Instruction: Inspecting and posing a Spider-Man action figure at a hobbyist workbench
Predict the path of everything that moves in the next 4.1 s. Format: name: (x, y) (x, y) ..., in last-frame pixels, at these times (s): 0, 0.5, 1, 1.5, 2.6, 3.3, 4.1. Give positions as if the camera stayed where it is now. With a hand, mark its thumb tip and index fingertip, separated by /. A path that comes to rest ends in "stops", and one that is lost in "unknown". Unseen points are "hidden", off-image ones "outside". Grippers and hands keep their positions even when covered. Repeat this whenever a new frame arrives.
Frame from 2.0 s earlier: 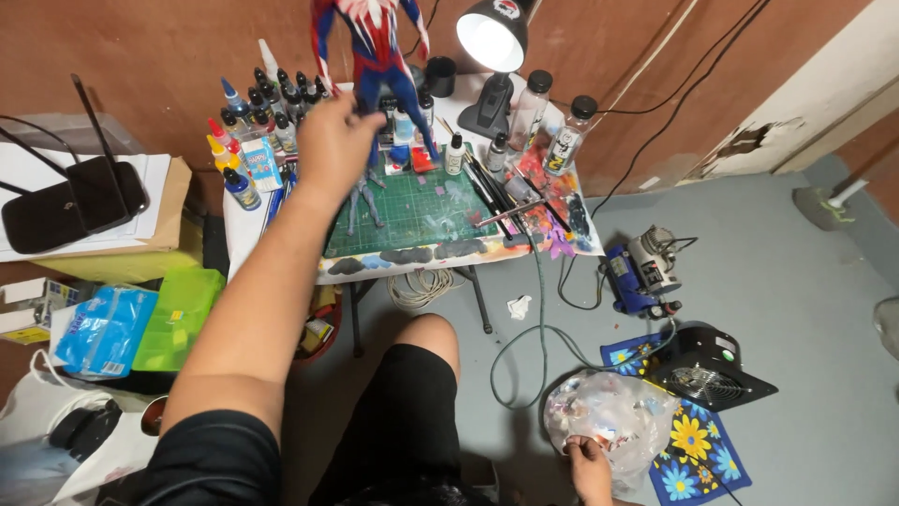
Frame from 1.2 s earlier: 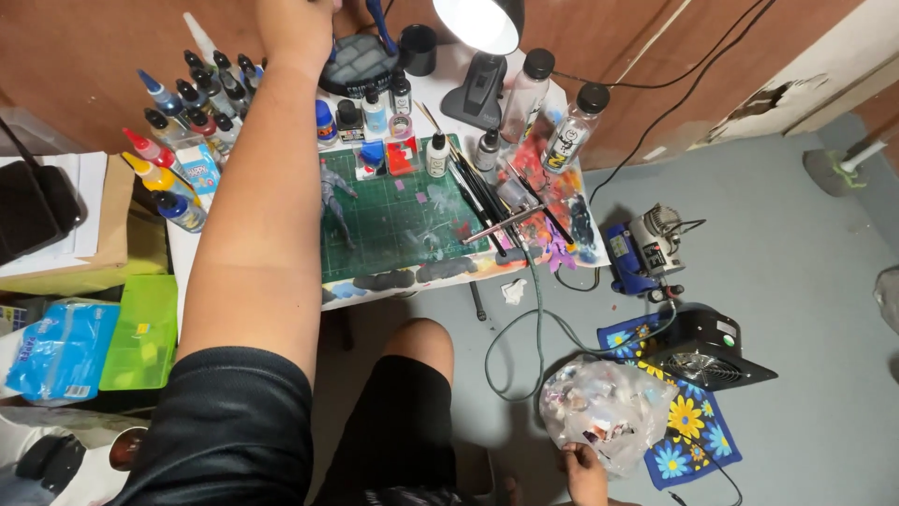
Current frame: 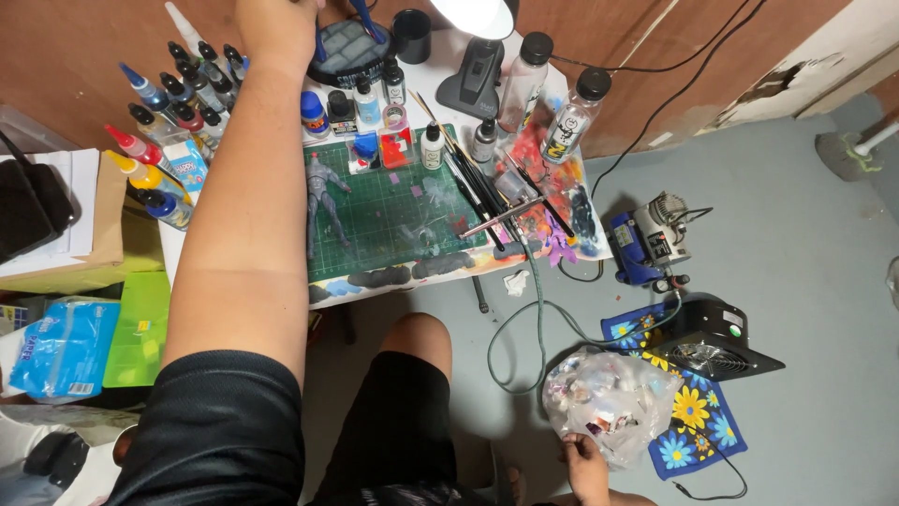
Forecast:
red and blue Spider-Man action figure: (362, 15) (357, 3) outside outside outside stops
left hand: (318, 1)/(306, 6) outside outside (310, 6)/(302, 4) (424, 453)/(432, 407) (425, 453)/(418, 419) (424, 446)/(416, 424)
right hand: (569, 439)/(564, 439) (569, 438)/(564, 436) (566, 437)/(563, 437) (565, 432)/(563, 433) (600, 428)/(581, 438) (581, 447)/(574, 441) (584, 444)/(577, 437)

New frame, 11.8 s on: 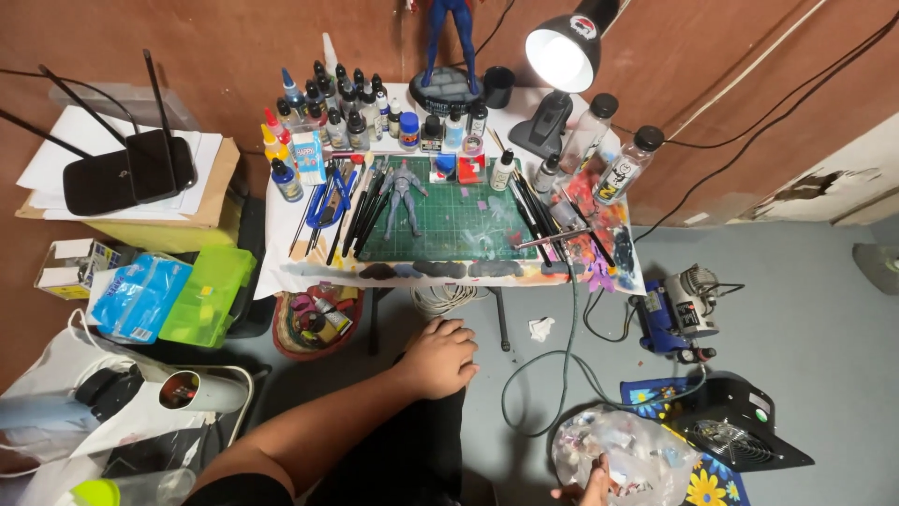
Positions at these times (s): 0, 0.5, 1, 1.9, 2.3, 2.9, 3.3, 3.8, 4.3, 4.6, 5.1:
left hand: (477, 370)/(475, 350) (477, 369)/(474, 350) (477, 368)/(471, 359) (478, 367)/(476, 354) (478, 368)/(474, 355) (478, 368)/(475, 355) (479, 368)/(476, 354) (479, 368)/(473, 358) (479, 369)/(475, 356) (479, 369)/(474, 356) (491, 388)/(505, 373)

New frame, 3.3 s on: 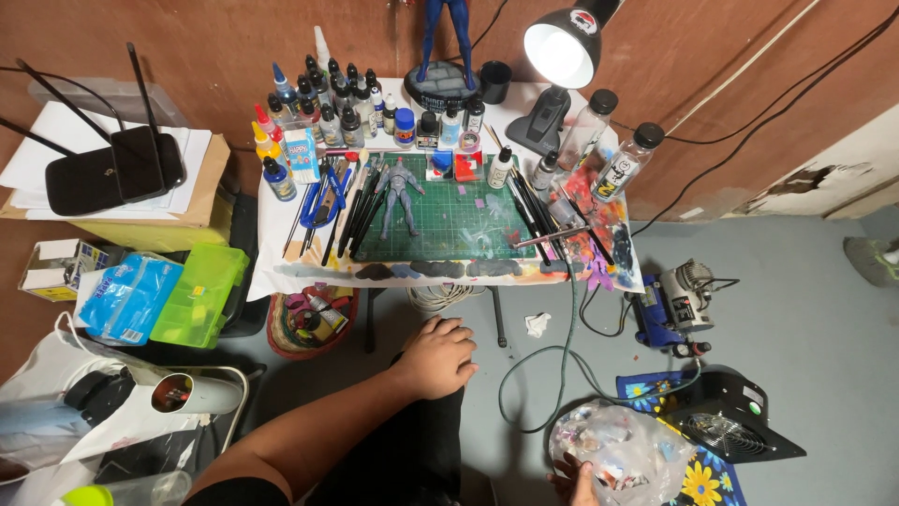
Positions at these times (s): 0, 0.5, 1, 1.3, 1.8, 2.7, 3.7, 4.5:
red and blue Spider-Man action figure: (445, 14) (445, 14) (445, 14) (445, 14) (445, 14) outside outside outside
left hand: (475, 367)/(472, 353) (475, 367)/(470, 356) (475, 368)/(471, 354) (475, 368)/(471, 355) (488, 388)/(502, 373) (434, 36)/(433, 31) outside outside

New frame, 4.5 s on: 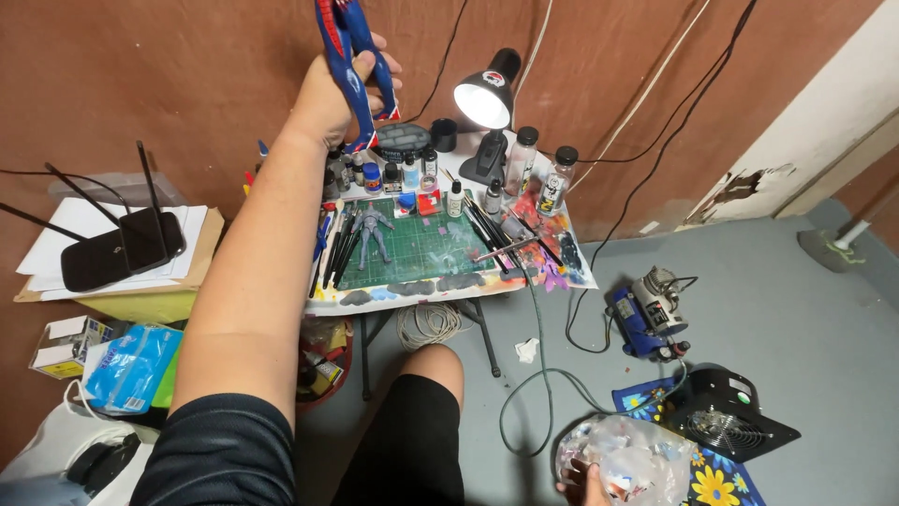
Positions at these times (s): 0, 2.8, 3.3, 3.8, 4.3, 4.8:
red and blue Spider-Man action figure: (348, 37) (353, 29) (349, 56) (402, 172) (538, 351) (551, 372)
left hand: (374, 52)/(381, 47) (386, 140)/(416, 131) (388, 166)/(419, 159) (429, 275)/(458, 272) (515, 438)/(543, 455) (527, 454)/(552, 478)

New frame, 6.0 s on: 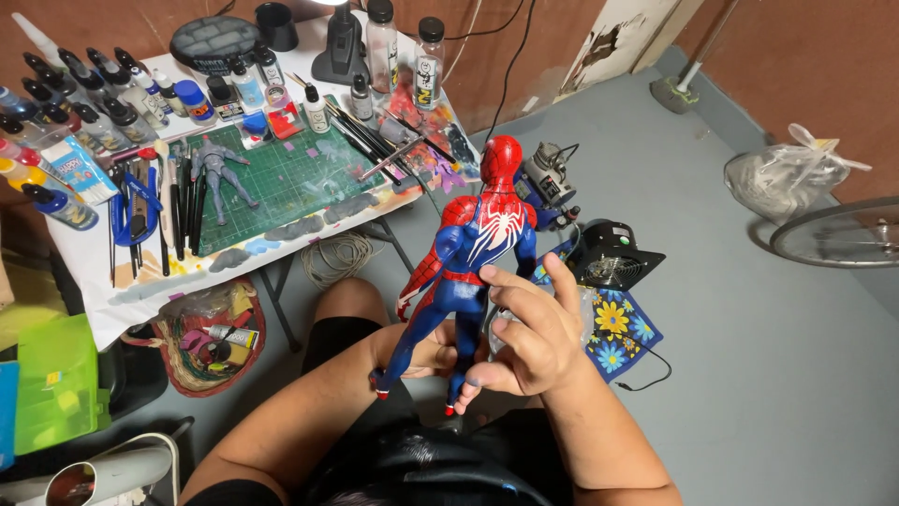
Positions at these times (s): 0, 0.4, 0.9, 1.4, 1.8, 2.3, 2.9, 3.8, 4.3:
left hand: (455, 356)/(482, 368) (454, 347)/(480, 363) (456, 338)/(485, 342) (456, 342)/(493, 316) (456, 349)/(491, 322) (459, 347)/(475, 371) (449, 345)/(481, 297) (388, 347)/(414, 332) (453, 330)/(476, 329)
right hand: (475, 385)/(500, 327) (468, 380)/(498, 328) (470, 378)/(497, 323) (477, 380)/(504, 321) (629, 466)/(589, 385) (640, 496)/(635, 493) (457, 384)/(491, 331) (470, 372)/(501, 323) (474, 359)/(498, 314)

